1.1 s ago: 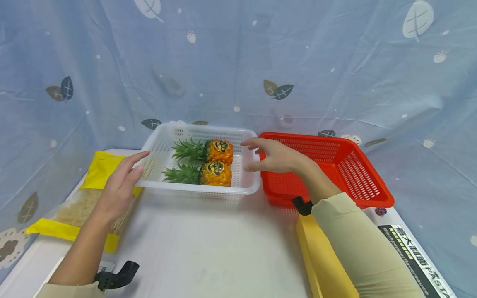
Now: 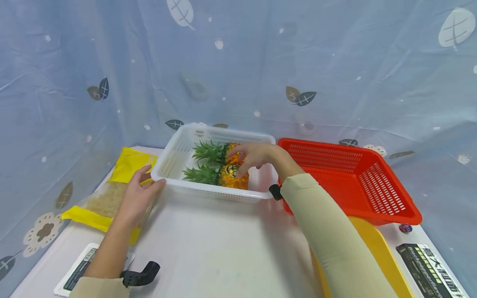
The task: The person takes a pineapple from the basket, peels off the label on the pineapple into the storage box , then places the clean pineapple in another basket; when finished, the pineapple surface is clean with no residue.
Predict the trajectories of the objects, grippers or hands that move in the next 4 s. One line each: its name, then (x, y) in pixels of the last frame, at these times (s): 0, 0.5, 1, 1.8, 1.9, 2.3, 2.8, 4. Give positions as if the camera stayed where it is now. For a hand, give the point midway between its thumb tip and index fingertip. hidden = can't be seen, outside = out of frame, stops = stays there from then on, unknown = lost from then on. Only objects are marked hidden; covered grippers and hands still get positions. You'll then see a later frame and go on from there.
yellow pineapple with green leaves: (226, 177) (226, 177) (226, 178) (225, 177) (225, 177) (224, 177) (226, 171) (241, 199)
round black and yellow label: (233, 171) (233, 171) (233, 171) (232, 169) (231, 166) (230, 165) (233, 159) (256, 188)
right hand: (231, 167) (230, 172) (232, 175) (230, 173) (230, 171) (229, 171) (233, 164) (254, 192)

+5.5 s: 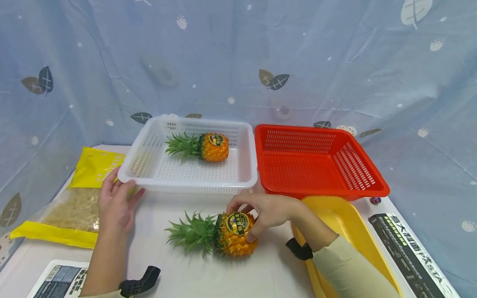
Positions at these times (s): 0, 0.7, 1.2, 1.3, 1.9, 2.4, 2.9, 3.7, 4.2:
left hand: (126, 171) (100, 169) (178, 188) (193, 196) (230, 227) (229, 232) stops
right hand: (238, 229) (238, 228) (240, 226) (240, 227) (242, 223) (239, 218) (239, 219) (239, 217) (242, 215)

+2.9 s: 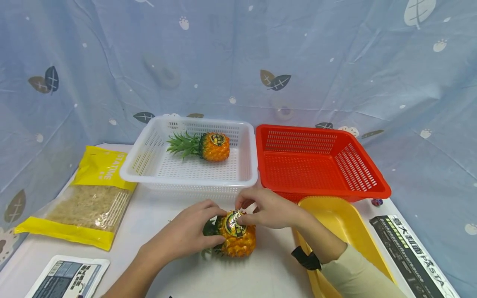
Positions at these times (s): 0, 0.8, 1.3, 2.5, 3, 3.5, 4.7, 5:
round black and yellow label: (236, 223) (235, 223) (237, 221) (283, 212) (310, 217) (316, 221) (311, 226) (311, 229)
right hand: (238, 219) (238, 216) (241, 214) (290, 207) (317, 212) (323, 216) (315, 221) (314, 222)

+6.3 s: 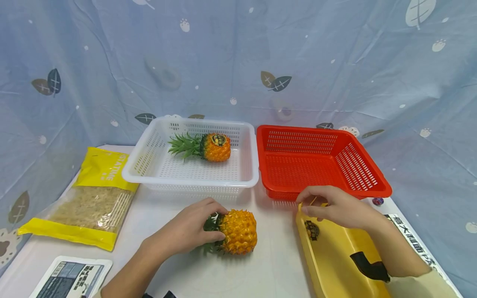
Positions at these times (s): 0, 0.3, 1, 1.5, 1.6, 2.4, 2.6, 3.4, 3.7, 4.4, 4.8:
yellow pineapple with green leaves: (230, 232) (230, 232) (229, 232) (228, 231) (229, 231) (227, 230) (229, 228) (240, 218) (252, 207) (289, 181) (309, 161)
left hand: (228, 228) (228, 227) (228, 228) (228, 228) (228, 228) (225, 227) (221, 220) (185, 198) (172, 190) (138, 179) (123, 174)
right hand: (302, 212) (287, 209) (244, 219) (236, 229) (237, 229) (239, 226) (241, 224) (254, 212) (269, 203) (309, 176) (330, 158)

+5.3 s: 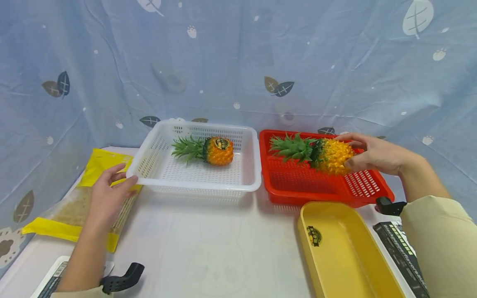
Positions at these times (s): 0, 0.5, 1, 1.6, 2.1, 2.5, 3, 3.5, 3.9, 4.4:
yellow pineapple with green leaves: (323, 156) (319, 155) (317, 157) (311, 160) stops
right hand: (343, 152) (336, 152) (334, 154) (325, 157) (326, 154) (323, 152) (326, 143) (316, 131) (298, 126) (273, 127)

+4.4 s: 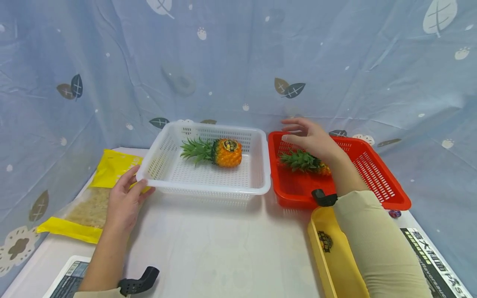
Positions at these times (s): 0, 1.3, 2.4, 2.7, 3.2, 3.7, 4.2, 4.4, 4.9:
right hand: (284, 130) (238, 132) (230, 151) (230, 152) (228, 152) (227, 154) stops

